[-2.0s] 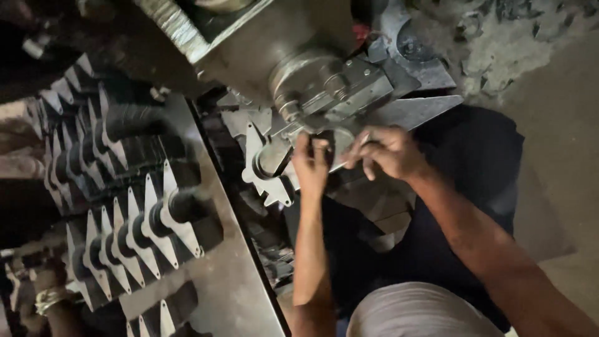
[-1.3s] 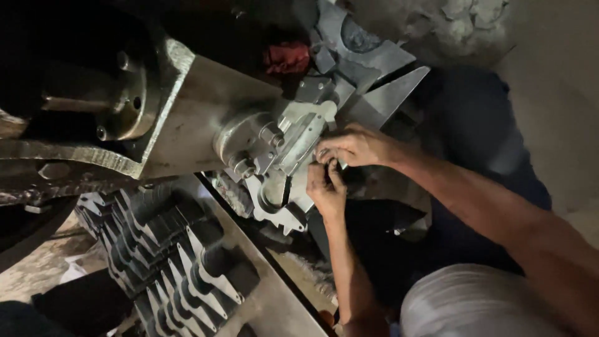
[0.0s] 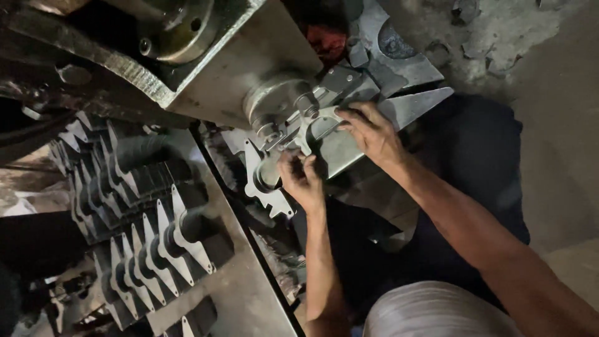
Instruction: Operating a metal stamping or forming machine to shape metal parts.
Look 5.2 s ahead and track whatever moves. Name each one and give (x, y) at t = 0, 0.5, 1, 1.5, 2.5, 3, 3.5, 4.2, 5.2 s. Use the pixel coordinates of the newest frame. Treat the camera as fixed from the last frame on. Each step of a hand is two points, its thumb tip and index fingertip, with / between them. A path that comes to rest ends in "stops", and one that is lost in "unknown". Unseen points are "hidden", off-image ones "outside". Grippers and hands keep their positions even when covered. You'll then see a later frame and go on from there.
winged steel bracket: (316, 118) (317, 119) (323, 119) (417, 27) hidden hidden hidden hidden hidden
winged steel bracket: (256, 186) (256, 186) (256, 186) (256, 190) (294, 147) (319, 130) (309, 138) (336, 103) (308, 115)
left hand: (309, 153)/(297, 148) (308, 148)/(303, 147) (285, 162)/(268, 159) (257, 171)/(255, 182) (315, 157)/(319, 162) (319, 150)/(302, 135) (315, 153)/(315, 144) (320, 160)/(320, 158) (305, 151)/(279, 139)
right hand: (351, 121)/(341, 107) (357, 112)/(351, 101) (343, 111)/(351, 90) (445, 25)/(423, 41) (332, 142)/(337, 160) (361, 107)/(353, 114) (335, 168)/(333, 175) (322, 161)/(315, 153) (344, 132)/(341, 111)

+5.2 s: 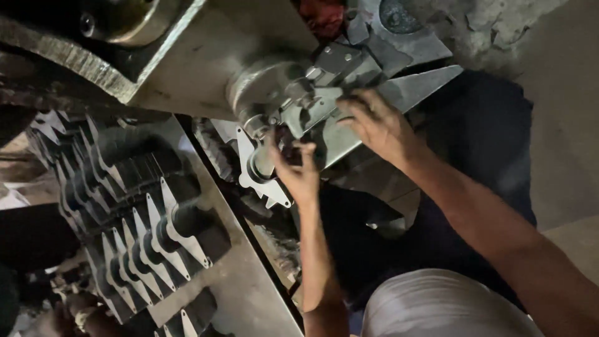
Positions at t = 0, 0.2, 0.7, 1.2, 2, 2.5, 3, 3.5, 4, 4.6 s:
winged steel bracket: (250, 177) (250, 177) (250, 177) (250, 177) (300, 157) (297, 138) (307, 142) (308, 149) (329, 96) (325, 99)
left hand: (304, 142)/(276, 131) (303, 140)/(297, 137) (300, 136)/(294, 136) (278, 148)/(256, 146) (299, 152)/(301, 158) (313, 148)/(316, 153) (318, 157)/(300, 156) (292, 142)/(292, 142) (326, 151)/(327, 147) (327, 152)/(325, 151)
right hand: (346, 121)/(342, 98) (348, 104)/(340, 89) (355, 96)/(354, 88) (337, 104)/(347, 77) (333, 153)/(331, 176) (329, 133)/(334, 149) (346, 103)/(324, 149) (355, 115)/(333, 130) (334, 150)/(321, 145) (325, 141)/(316, 123)

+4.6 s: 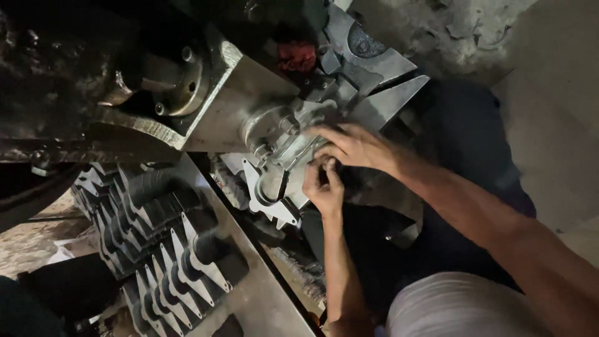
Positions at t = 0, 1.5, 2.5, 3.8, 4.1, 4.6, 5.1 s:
winged steel bracket: (316, 110) (292, 129) (374, 27) hidden hidden hidden hidden
winged steel bracket: (258, 201) (258, 201) (250, 202) (292, 149) (309, 138) (307, 167) (328, 110)
left hand: (328, 159)/(326, 158) (301, 150)/(298, 153) (248, 195)/(248, 203) (310, 164)/(297, 164) (309, 150)/(298, 137) (301, 158)/(297, 158) (326, 164)/(327, 158)
right hand: (321, 149)/(311, 134) (333, 111)/(337, 102) (401, 40)/(401, 50) (328, 114)/(318, 144) (340, 106)/(334, 115) (353, 157)/(335, 171) (333, 158)/(325, 159)

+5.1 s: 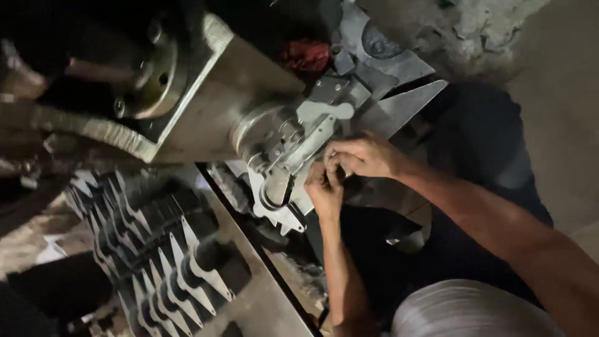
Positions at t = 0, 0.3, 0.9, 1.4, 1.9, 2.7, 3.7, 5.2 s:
winged steel bracket: (332, 110) (330, 111) (321, 109) (322, 112) (324, 109) (319, 112) (319, 105) (312, 127)
left hand: (328, 165)/(330, 159) (331, 164)/(328, 155) (325, 163)/(326, 162) (328, 165)/(326, 164) (328, 164)/(325, 162) (323, 165)/(321, 162) (307, 142)/(299, 125) (277, 178)/(248, 181)
right hand: (337, 160)/(328, 160) (335, 161)/(326, 160) (330, 159)/(320, 158) (327, 165)/(315, 161) (330, 160)/(314, 160) (326, 163)/(310, 161) (340, 130)/(339, 103) (334, 115)/(338, 101)

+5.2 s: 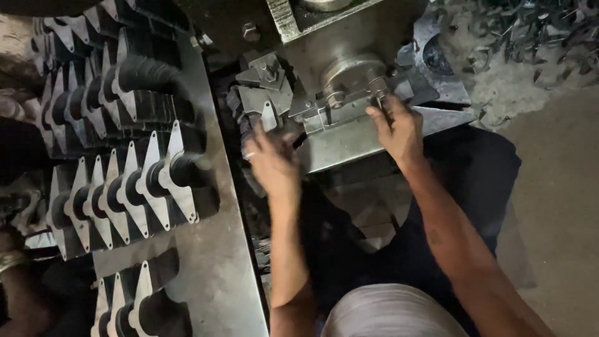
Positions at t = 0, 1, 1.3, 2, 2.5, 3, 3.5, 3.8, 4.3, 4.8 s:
winged steel bracket: (260, 136) (317, 117) (315, 115) (344, 108) (350, 112) (373, 98) (397, 89) (366, 87) (340, 93) (339, 97)
left hand: (286, 137)/(258, 125) (317, 119)/(318, 138) (321, 128)/(322, 137) (340, 129)/(332, 110) (332, 137)/(333, 132) (334, 151)/(335, 149) (343, 151)/(339, 141) (346, 118)/(353, 97) (317, 134)/(307, 126) (316, 128)/(311, 124)
right hand: (371, 107)/(381, 97) (349, 130)/(349, 143) (350, 124)/(349, 141) (378, 108)/(368, 120) (351, 150)/(345, 153) (349, 145)/(341, 136) (351, 135)/(368, 100) (364, 121)/(373, 105) (361, 117)/(365, 104) (363, 110)/(368, 107)

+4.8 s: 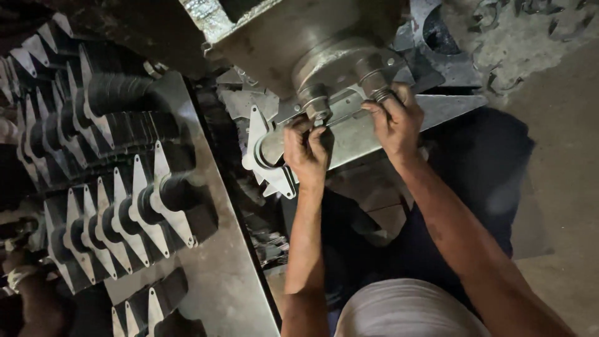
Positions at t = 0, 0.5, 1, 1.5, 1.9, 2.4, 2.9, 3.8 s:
winged steel bracket: (339, 97) (343, 98) (471, 38) hidden hidden hidden hidden hidden
winged steel bracket: (255, 159) (255, 159) (249, 158) (311, 136) (312, 120) (335, 124) (320, 143) (353, 95)
left hand: (315, 129)/(309, 126) (305, 130)/(295, 124) (244, 146)/(234, 150) (311, 130)/(315, 141) (317, 136)/(318, 141) (330, 146)/(313, 137) (306, 134)/(305, 131) (329, 146)/(329, 144)
right hand: (365, 104)/(370, 100) (363, 101)/(374, 88) (444, 62)/(432, 60) (340, 139)/(339, 154) (339, 126)/(339, 143) (378, 108)/(349, 128) (363, 144)/(353, 146) (342, 147)/(334, 140)

